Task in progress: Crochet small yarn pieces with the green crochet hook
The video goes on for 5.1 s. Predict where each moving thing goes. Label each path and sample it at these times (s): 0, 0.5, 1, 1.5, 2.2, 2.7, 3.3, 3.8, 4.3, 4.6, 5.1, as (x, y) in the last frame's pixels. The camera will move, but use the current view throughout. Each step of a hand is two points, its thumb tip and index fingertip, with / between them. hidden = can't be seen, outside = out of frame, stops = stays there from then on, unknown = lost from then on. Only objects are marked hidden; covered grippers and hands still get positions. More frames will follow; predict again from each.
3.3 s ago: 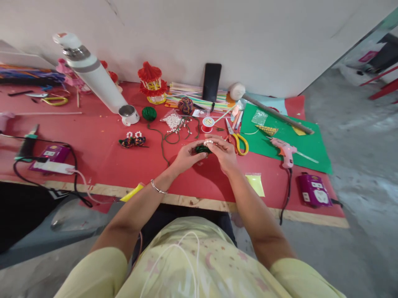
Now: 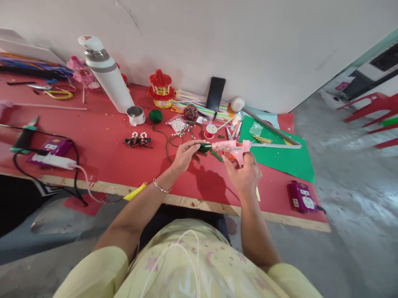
green crocheted yarn piece: (203, 148) (203, 148) (205, 151) (206, 151) (209, 153) (212, 157) (210, 159) (212, 156) (210, 155) (210, 157) (208, 158)
pink hot glue gun: (234, 149) (236, 149) (236, 151) (235, 151) (240, 146) (226, 145) (223, 147) (228, 147) (227, 146) (227, 145) (221, 148)
left hand: (201, 145)/(205, 143) (204, 151)/(206, 144) (206, 149)/(202, 148) (205, 148)/(205, 147) (208, 152)/(204, 151) (209, 158)/(213, 153) (207, 155)/(209, 156) (210, 154)/(210, 149) (211, 161)/(211, 151) (207, 164)/(214, 153) (213, 161)/(213, 159)
right hand: (224, 158)/(240, 151) (229, 157)/(240, 154) (230, 158)/(239, 155) (231, 159)/(238, 155) (220, 158)/(231, 155) (216, 156)/(222, 157) (214, 158)/(218, 158) (216, 157)/(221, 154) (217, 158)/(222, 153) (218, 157)/(222, 152) (215, 161)/(219, 158)

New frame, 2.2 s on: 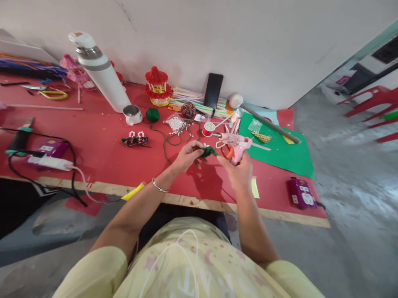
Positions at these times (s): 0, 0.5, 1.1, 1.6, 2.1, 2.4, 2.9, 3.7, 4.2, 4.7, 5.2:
green crocheted yarn piece: (207, 151) (210, 156) (208, 157) (210, 155) (208, 153) (208, 156) (206, 157) (208, 163) (210, 163) (207, 155) (208, 156)
pink hot glue gun: (236, 144) (224, 143) (221, 146) (227, 146) (227, 145) (228, 144) (219, 147) (220, 151) (222, 151) (244, 156) (240, 157)
left hand: (206, 150)/(202, 149) (207, 156)/(211, 151) (205, 153)/(207, 155) (208, 152)/(208, 147) (209, 159)/(209, 149) (205, 162)/(212, 151) (211, 160)/(211, 157) (209, 162)/(209, 154) (209, 164)/(211, 156) (207, 160)/(208, 150) (208, 162)/(210, 150)
right hand: (218, 156)/(229, 153) (214, 154)/(220, 155) (212, 157)/(216, 156) (214, 155)/(219, 152) (215, 156)/(220, 151) (216, 156)/(220, 150) (213, 159)/(217, 156) (213, 159)/(218, 152) (218, 160)/(221, 154) (232, 164)/(243, 164) (233, 163)/(242, 161)

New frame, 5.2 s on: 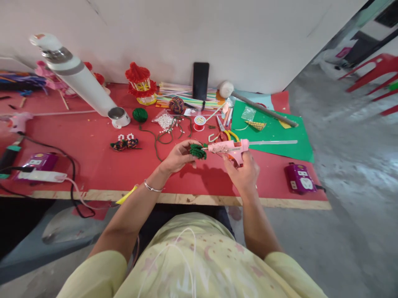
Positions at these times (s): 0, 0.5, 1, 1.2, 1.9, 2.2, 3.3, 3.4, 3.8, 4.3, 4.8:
green crocheted yarn piece: (198, 151) (198, 153) (198, 154) (198, 154) (192, 148) (191, 143) (195, 146) (196, 146) (201, 149) (193, 144) (191, 143)
pink hot glue gun: (231, 149) (230, 153) (229, 154) (231, 153) (254, 149) stops
left hand: (197, 158)/(199, 145) (198, 159)/(201, 146) (199, 161)/(200, 148) (199, 161)/(199, 150) (197, 154)/(193, 145) (194, 148)/(190, 141) (192, 150)/(198, 144) (192, 150)/(199, 145) (195, 152)/(202, 150) (194, 146)/(192, 141) (190, 143)/(188, 140)
right hand: (224, 157)/(234, 153) (229, 159)/(236, 150) (232, 160)/(235, 152) (226, 158)/(236, 151) (217, 154)/(220, 144) (193, 151)/(196, 139) (200, 148)/(199, 138) (200, 147)/(201, 137) (211, 141)/(209, 136) (214, 139)/(214, 136) (212, 140)/(208, 138)

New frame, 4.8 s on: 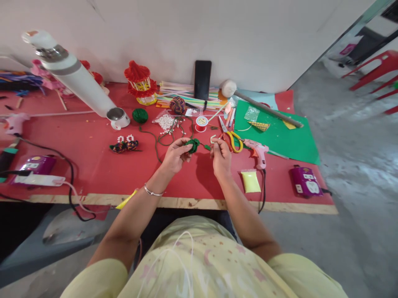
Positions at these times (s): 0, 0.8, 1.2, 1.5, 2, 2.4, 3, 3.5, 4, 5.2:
green crocheted yarn piece: (193, 146) (191, 144) (185, 142) (187, 143) (190, 144) (188, 144) (190, 145) (191, 146) (188, 145) (188, 155)
right hand: (215, 143)/(211, 141) (203, 147)/(201, 141) (198, 148)/(199, 134) (193, 148)/(197, 136) (193, 149)/(194, 139) (192, 150)/(197, 146) (193, 148)/(197, 145) (196, 146)/(200, 143) (193, 148)/(196, 145) (195, 147)/(195, 138)

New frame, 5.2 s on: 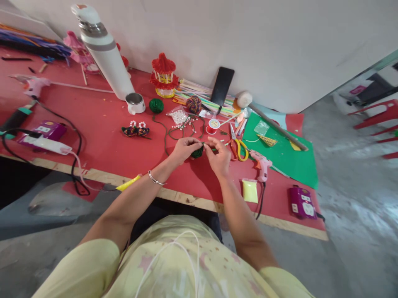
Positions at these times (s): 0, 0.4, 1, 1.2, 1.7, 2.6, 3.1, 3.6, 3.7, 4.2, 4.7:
left hand: (203, 144)/(201, 146) (203, 143)/(201, 146) (201, 142)/(202, 145) (201, 144)/(202, 144) (201, 144)/(202, 145) (197, 141)/(198, 141) (202, 144)/(201, 142) (203, 146)/(203, 144) (203, 146)/(203, 146) (200, 142)/(200, 144) (198, 138)/(198, 140)
right hand: (206, 145)/(207, 138) (205, 145)/(208, 138) (205, 144)/(208, 138) (206, 144)/(208, 138) (205, 146)/(206, 136) (217, 140)/(213, 138) (205, 147)/(203, 145) (205, 148)/(203, 147) (204, 148)/(203, 148) (204, 148)/(203, 148) (210, 144)/(209, 141)

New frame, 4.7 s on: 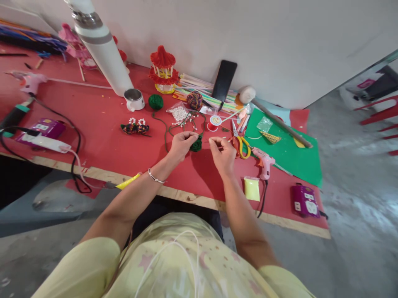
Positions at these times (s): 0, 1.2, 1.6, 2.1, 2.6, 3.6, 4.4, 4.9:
green crocheted yarn piece: (196, 144) (201, 149) (197, 143) (198, 145) (200, 148) (202, 139) (203, 144) (201, 137)
left hand: (199, 136)/(198, 138) (204, 142)/(204, 144) (200, 136)/(199, 138) (202, 137)/(201, 137) (204, 140)/(203, 143) (206, 145)/(202, 136) (208, 147)/(207, 142) (204, 142)/(201, 135)
right hand: (211, 142)/(211, 138) (207, 143)/(209, 140) (207, 144)/(209, 142) (208, 143)/(205, 143) (207, 142)/(209, 139) (211, 139)/(212, 137) (221, 135)/(214, 140) (210, 140)/(212, 134)

